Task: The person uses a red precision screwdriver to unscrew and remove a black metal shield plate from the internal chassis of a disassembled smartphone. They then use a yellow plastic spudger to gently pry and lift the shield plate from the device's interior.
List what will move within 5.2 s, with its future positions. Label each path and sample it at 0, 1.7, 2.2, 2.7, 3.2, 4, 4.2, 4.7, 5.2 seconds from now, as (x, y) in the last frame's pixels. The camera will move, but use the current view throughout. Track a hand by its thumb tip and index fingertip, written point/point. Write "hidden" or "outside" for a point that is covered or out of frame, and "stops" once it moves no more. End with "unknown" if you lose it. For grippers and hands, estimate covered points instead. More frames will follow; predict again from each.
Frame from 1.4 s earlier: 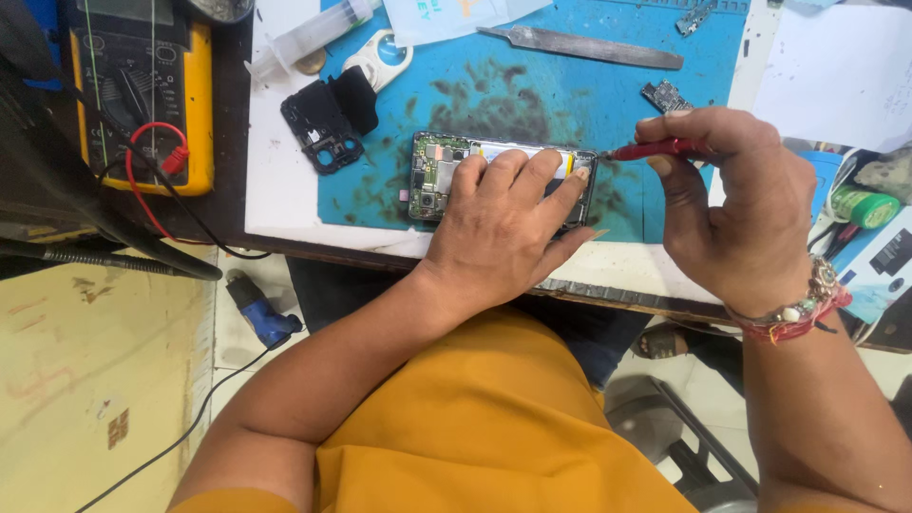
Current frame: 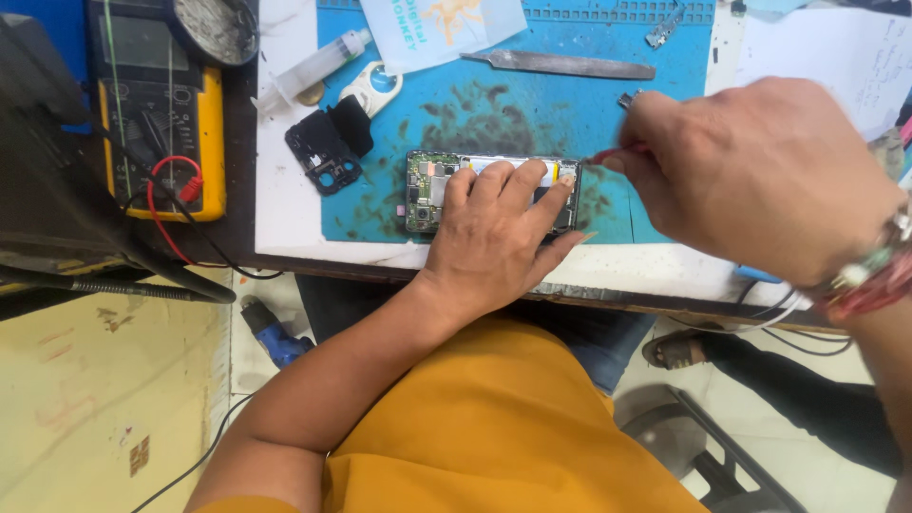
red precision screwdriver: (616, 155) (718, 206) (699, 201) (621, 149) (592, 150) (581, 172) (589, 181) (540, 148) (586, 183)
white foam sheet with tiny screws: hidden hidden hidden (560, 70) (517, 74) (508, 70) (512, 74) (508, 60) (514, 78)
right hand: (616, 158)/(667, 151) (748, 170)/(711, 179) (654, 189)/(649, 182) (597, 139)/(607, 117) (597, 143)/(589, 132) (582, 158)/(560, 118) (594, 171)/(570, 129) (547, 123)/(524, 101) (587, 159)/(560, 126)

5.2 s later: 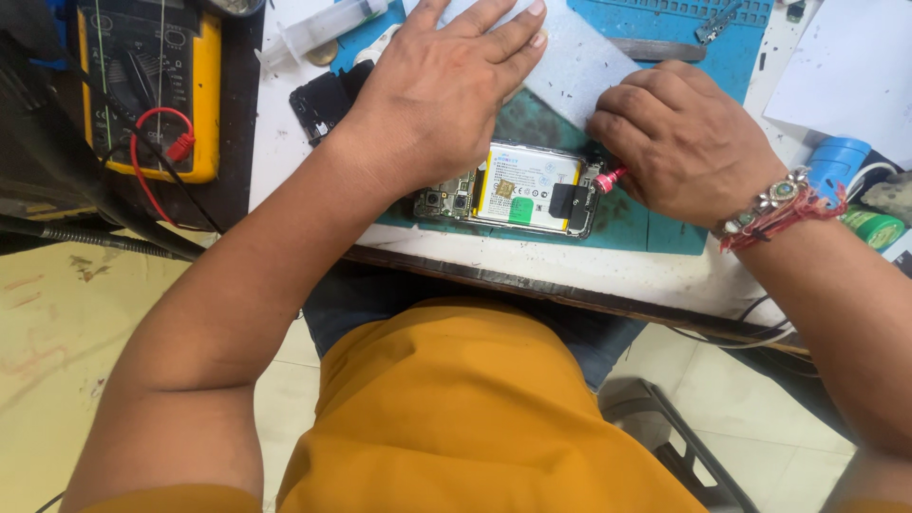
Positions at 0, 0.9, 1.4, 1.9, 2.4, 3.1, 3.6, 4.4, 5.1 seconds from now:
red precision screwdriver: (611, 180) (712, 73) (639, 78) (673, 126) (679, 124) (646, 124) (633, 122) (646, 183) (631, 184)
left hand: (482, 96)/(539, 31) (502, 92)/(526, 49) (525, 142)/(528, 91) (566, 157)/(565, 129) (514, 112)/(507, 102) (534, 135)/(529, 120) (542, 141)/(531, 112) (562, 242)/(563, 203) (564, 240)/(563, 203)
right hand: (614, 154)/(591, 116) (688, 94)/(694, 90) (627, 74)/(694, 43) (684, 124)/(769, 87) (681, 121)/(768, 93) (641, 124)/(731, 98) (640, 126)/(729, 89) (652, 187)/(703, 150) (631, 183)/(685, 191)

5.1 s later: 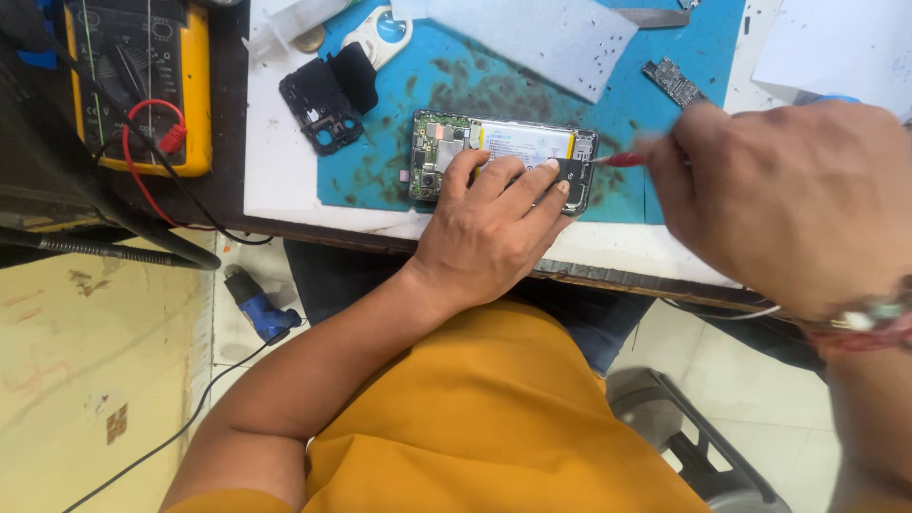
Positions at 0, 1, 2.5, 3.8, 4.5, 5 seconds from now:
red precision screwdriver: (630, 160) (650, 155) (655, 166) (624, 205) (599, 203) (604, 206)
left hand: (563, 221)/(561, 184) (570, 225)/(568, 190) (546, 197)/(534, 164) (566, 223)/(554, 182) stops
right hand: (630, 158)/(685, 164) (644, 162)/(704, 168) (668, 169)/(731, 138) (623, 212)/(650, 183) (616, 227)/(669, 231) (612, 227)/(650, 227)

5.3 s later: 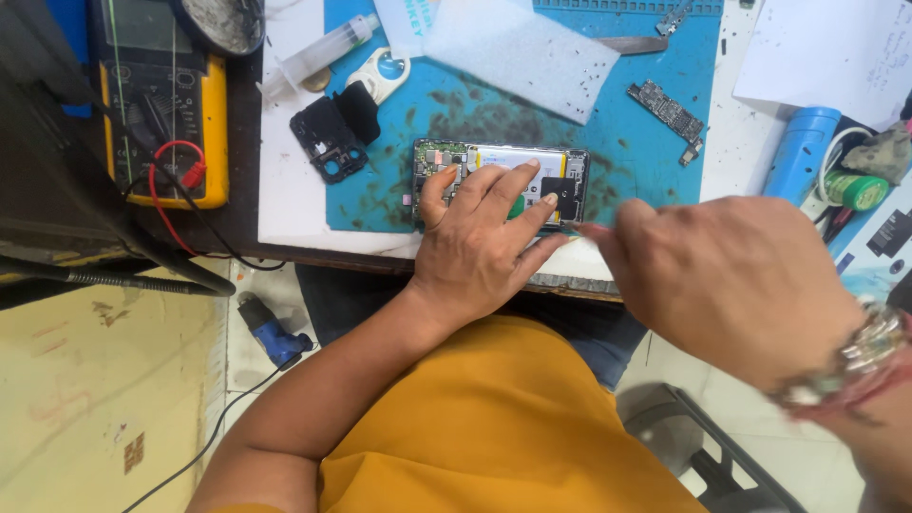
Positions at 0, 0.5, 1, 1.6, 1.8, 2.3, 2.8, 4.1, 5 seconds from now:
red precision screwdriver: (593, 231) (697, 119) (664, 197) (618, 241) (649, 228) (638, 224) (633, 226) (640, 238) (659, 202)
left hand: (561, 241)/(546, 203) (565, 246)/(552, 207) (559, 231)/(544, 204) (548, 236)/(543, 225) (567, 248)/(555, 205) (568, 241)/(557, 209) (566, 242)/(555, 210) (562, 236)/(552, 224) (569, 241)/(556, 214)
right hand: (600, 245)/(652, 248) (690, 115)/(742, 91) (692, 196)/(740, 175) (632, 237)/(676, 204) (656, 236)/(691, 196) (648, 232)/(674, 199) (641, 231)/(654, 204) (646, 246)/(693, 226) (670, 208)/(717, 180)

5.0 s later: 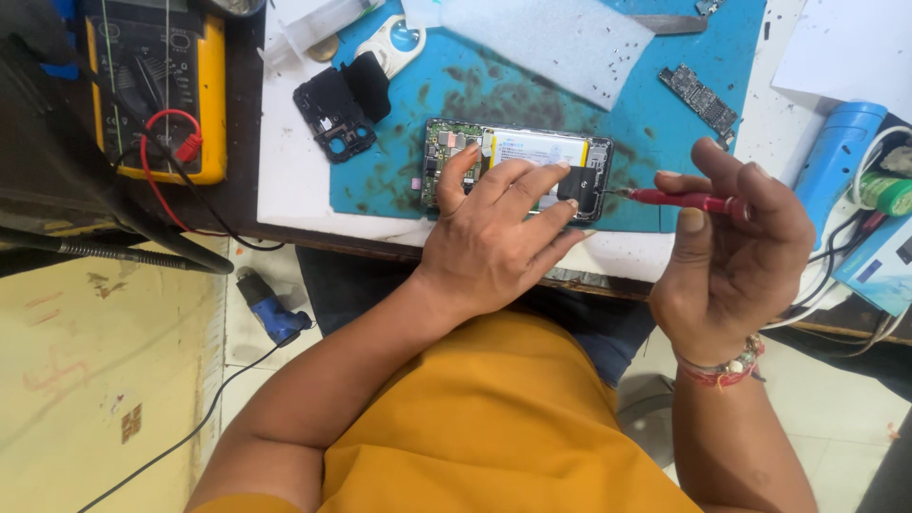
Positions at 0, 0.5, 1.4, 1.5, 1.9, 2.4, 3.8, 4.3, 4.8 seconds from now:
red precision screwdriver: (681, 201) (660, 202) (642, 193) (651, 191) (662, 181) (644, 64) (670, 233) (664, 231) (654, 228)
right hand: (691, 208)/(748, 181) (639, 193)/(682, 178) (646, 204)/(697, 204) (652, 206)/(706, 208) (658, 169)/(694, 174) (646, 72)/(709, 41) (676, 242)/(726, 214) (669, 240)/(711, 209) (652, 242)/(690, 243)

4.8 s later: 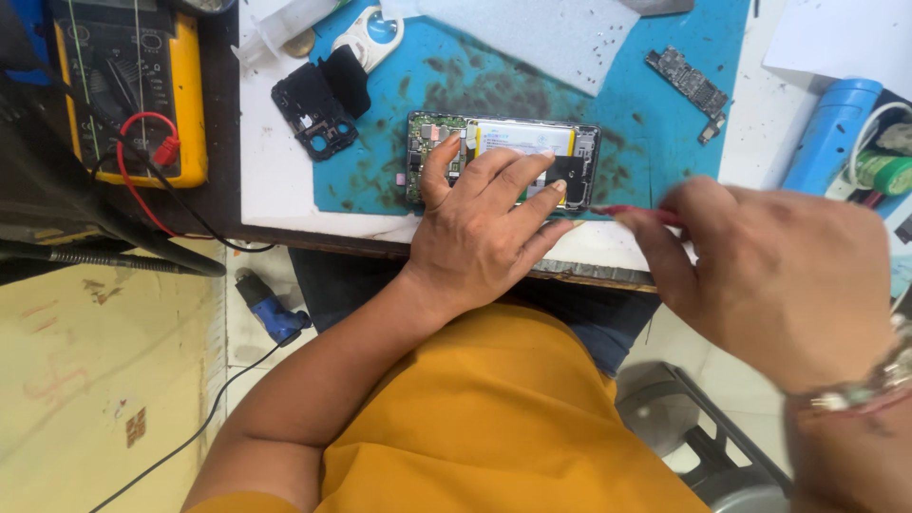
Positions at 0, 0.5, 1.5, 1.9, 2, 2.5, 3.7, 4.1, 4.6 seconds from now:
red precision screwdriver: (641, 215) (614, 214) (716, 68) outside outside (668, 138) (644, 196) (646, 122) (629, 123)
left hand: (565, 226)/(553, 193) (561, 228)/(550, 194) (564, 229)/(553, 195) (561, 227)/(551, 195) (561, 227)/(551, 196) (552, 212)/(539, 176) (561, 225)/(545, 192) stops
right hand: (640, 230)/(678, 229) (626, 230)/(667, 228) (693, 72)/(721, 65) outside outside (704, 113)/(747, 83) (659, 198)/(712, 164) (655, 125)/(694, 88) (642, 125)/(674, 79)

